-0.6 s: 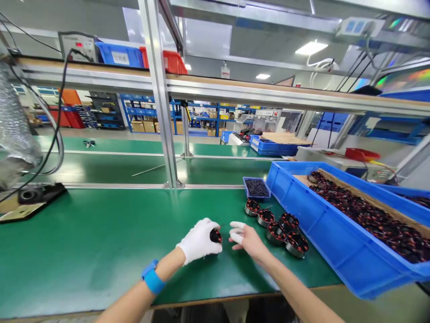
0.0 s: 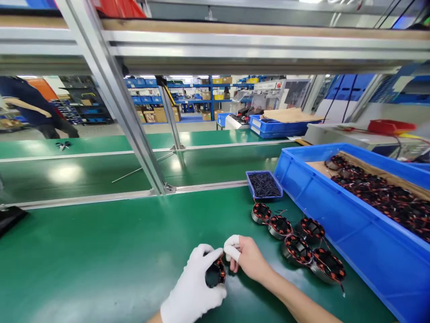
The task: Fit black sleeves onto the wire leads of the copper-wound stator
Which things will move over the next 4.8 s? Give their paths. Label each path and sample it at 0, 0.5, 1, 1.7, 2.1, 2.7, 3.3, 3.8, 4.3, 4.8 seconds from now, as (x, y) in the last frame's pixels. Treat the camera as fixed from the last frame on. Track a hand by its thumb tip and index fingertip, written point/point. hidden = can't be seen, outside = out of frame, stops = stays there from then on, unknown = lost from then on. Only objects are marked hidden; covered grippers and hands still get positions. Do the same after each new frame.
copper-wound stator: (215, 273) (215, 275) (216, 278) (218, 278) (220, 271) (216, 260) (216, 263) (215, 262) (223, 262) (226, 267)
left hand: (216, 290)/(226, 264) (216, 289)/(225, 256) (215, 296)/(213, 247) (217, 297)/(207, 241) (221, 290)/(207, 240) (213, 242)/(216, 243) (212, 248)/(220, 254) (215, 247)/(216, 245) (227, 283)/(226, 247) (228, 259)/(224, 248)
right hand: (223, 249)/(226, 256) (236, 243)/(229, 242) (236, 252)/(232, 257) (218, 257)/(224, 264) (226, 256)/(223, 262) (224, 245)/(214, 244) (223, 245)/(213, 245) (224, 245)/(217, 240) (254, 296)/(245, 291) (234, 246)/(234, 246)

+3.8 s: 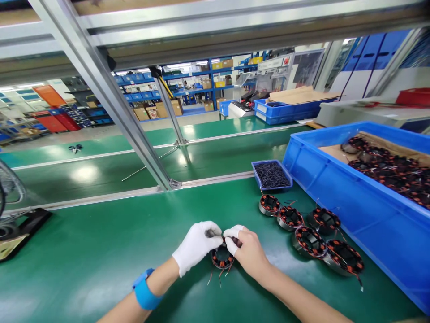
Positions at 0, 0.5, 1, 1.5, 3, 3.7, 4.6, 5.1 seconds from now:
copper-wound stator: (222, 255) (231, 255) (233, 260) (235, 253) (231, 221) stops
left hand: (221, 241)/(223, 239) (234, 277)/(233, 241) (235, 253)/(231, 242) (241, 265)/(230, 231) (249, 166)/(245, 163) (265, 188)/(276, 189) (242, 195)/(247, 191) (209, 220)/(213, 211)
right hand: (230, 239)/(223, 234) (263, 289)/(254, 283) (240, 240)/(241, 240) (239, 234)/(241, 233) (278, 175)/(279, 178) (288, 196)/(291, 197) unknown

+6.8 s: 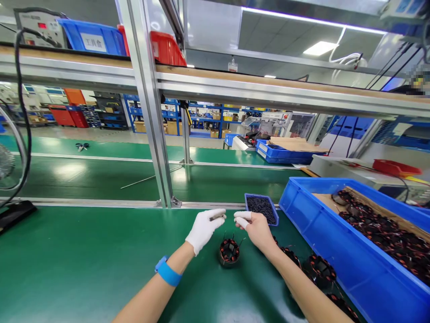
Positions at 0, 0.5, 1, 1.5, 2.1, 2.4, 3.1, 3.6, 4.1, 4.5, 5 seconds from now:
left hand: (225, 220)/(227, 211) (228, 224)/(228, 218) (228, 224)/(230, 220) (228, 224)/(230, 220) (229, 227)/(231, 222) (229, 227)/(231, 222) (229, 227)/(230, 221) stops
right hand: (237, 219)/(231, 216) (236, 228)/(231, 225) (236, 229)/(231, 228) (252, 220)/(245, 207) (262, 206)/(259, 205) (262, 208)/(260, 206) (263, 212)/(259, 211) (251, 229)/(249, 229) (244, 238)/(242, 235) (245, 236)/(242, 224) (250, 227)/(242, 223)

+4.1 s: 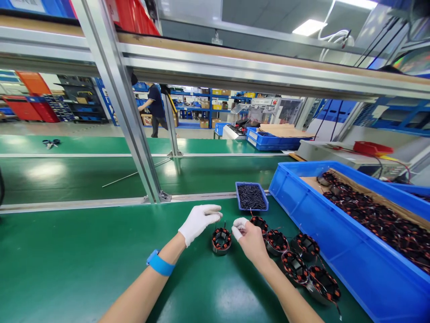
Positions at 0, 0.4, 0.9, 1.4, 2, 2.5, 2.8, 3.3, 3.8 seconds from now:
right hand: (235, 227)/(234, 225) (236, 226)/(233, 214) (240, 217)/(233, 213) (240, 220)/(237, 217) (239, 222)/(236, 218) (239, 223)/(234, 218) (235, 230)/(234, 212) (230, 224)/(227, 216) (227, 227)/(226, 226)

